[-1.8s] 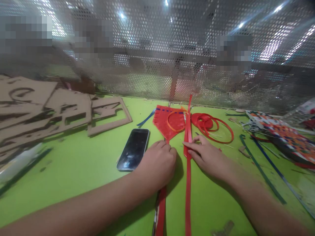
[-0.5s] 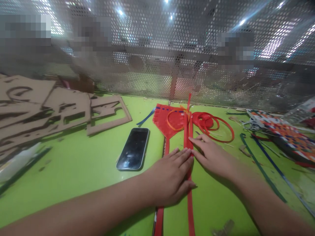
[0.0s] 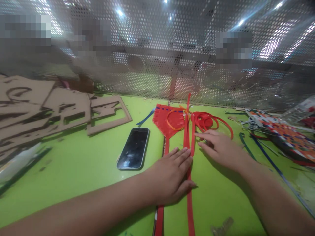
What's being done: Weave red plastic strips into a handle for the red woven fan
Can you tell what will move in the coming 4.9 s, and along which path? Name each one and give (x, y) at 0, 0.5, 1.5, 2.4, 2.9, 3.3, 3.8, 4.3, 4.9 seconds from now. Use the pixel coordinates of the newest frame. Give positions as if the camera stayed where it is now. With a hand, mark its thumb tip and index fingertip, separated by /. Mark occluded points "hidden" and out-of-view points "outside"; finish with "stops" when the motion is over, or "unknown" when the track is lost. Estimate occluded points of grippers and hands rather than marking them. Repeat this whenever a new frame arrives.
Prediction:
left hand: (198, 188)/(195, 159) (199, 188)/(195, 157) (195, 182)/(193, 161) stops
right hand: (200, 142)/(194, 136) (192, 152)/(186, 152) (193, 151)/(190, 130) (212, 132)/(209, 131) (206, 134)/(206, 128) (197, 142)/(195, 138) (195, 151)/(196, 150) (192, 153)/(190, 154) (191, 154)/(187, 155)

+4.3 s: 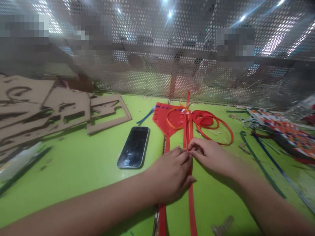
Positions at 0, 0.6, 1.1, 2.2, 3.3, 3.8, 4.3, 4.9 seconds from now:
left hand: (197, 180)/(193, 158) (196, 180)/(193, 158) (195, 179)/(193, 158) (183, 175)/(191, 161) (185, 172)/(190, 164) (188, 174)/(191, 163) (187, 174)/(191, 162) (188, 174)/(189, 166)
right hand: (192, 151)/(190, 153) (192, 153)/(188, 154) (191, 152)/(180, 146) stops

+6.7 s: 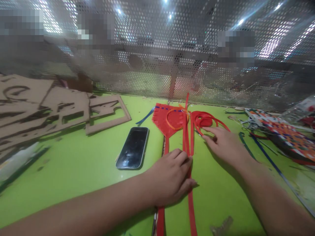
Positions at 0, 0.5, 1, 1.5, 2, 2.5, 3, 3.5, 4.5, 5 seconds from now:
coiled red plastic strip: (207, 123) (204, 120) (200, 127) stops
left hand: (199, 184)/(192, 165) (199, 184)/(192, 167) (198, 184)/(192, 164) (154, 141)/(137, 137) (150, 139)/(134, 138) (150, 138)/(135, 137) (141, 147)/(137, 133) (139, 151)/(138, 127) (140, 145)/(135, 125) (140, 152)/(136, 125)
right hand: (204, 135)/(201, 129) (216, 124)/(216, 127) (188, 151)/(181, 150) (187, 153)/(188, 156) (186, 152)/(188, 156) (186, 152)/(187, 155) (185, 151)/(185, 154) (185, 152)/(183, 152) stops

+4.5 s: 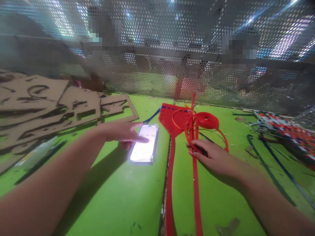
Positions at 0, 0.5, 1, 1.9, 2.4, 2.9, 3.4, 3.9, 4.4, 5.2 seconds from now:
left hand: (147, 143)/(142, 124) (147, 149)/(143, 124) (145, 127)/(144, 128) (145, 129)/(144, 128) (152, 138)/(144, 125) (151, 132)/(145, 126) (144, 135)/(143, 127) (144, 154)/(143, 125) (145, 150)/(143, 127) (147, 144)/(144, 128)

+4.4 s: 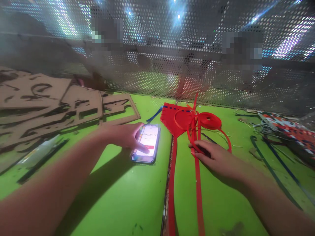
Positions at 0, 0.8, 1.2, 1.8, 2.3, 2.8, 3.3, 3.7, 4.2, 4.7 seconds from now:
left hand: (147, 150)/(145, 126) (149, 144)/(146, 127) (142, 156)/(144, 128) (144, 143)/(143, 126) (138, 157)/(143, 126) (142, 154)/(144, 127) (138, 153)/(142, 128) (142, 150)/(144, 128) (143, 154)/(144, 130) (135, 159)/(144, 129)

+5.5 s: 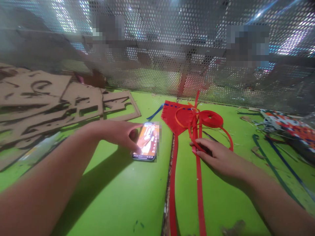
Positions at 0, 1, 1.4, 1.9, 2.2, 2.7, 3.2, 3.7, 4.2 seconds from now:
long straight red plastic strip: (199, 164) (199, 164) (198, 157) (199, 156) (200, 157) (199, 150) stops
left hand: (140, 152)/(145, 130) (214, 186)/(204, 164) (209, 179)/(200, 155) (209, 177)/(201, 154) stops
right hand: (195, 150)/(192, 150) (196, 151)/(189, 146) (197, 152)/(189, 146) (199, 153)/(192, 144) (199, 154)/(193, 143) (206, 143)/(200, 128) (205, 141)/(198, 138) (203, 138)/(199, 131) (203, 139)/(199, 131)

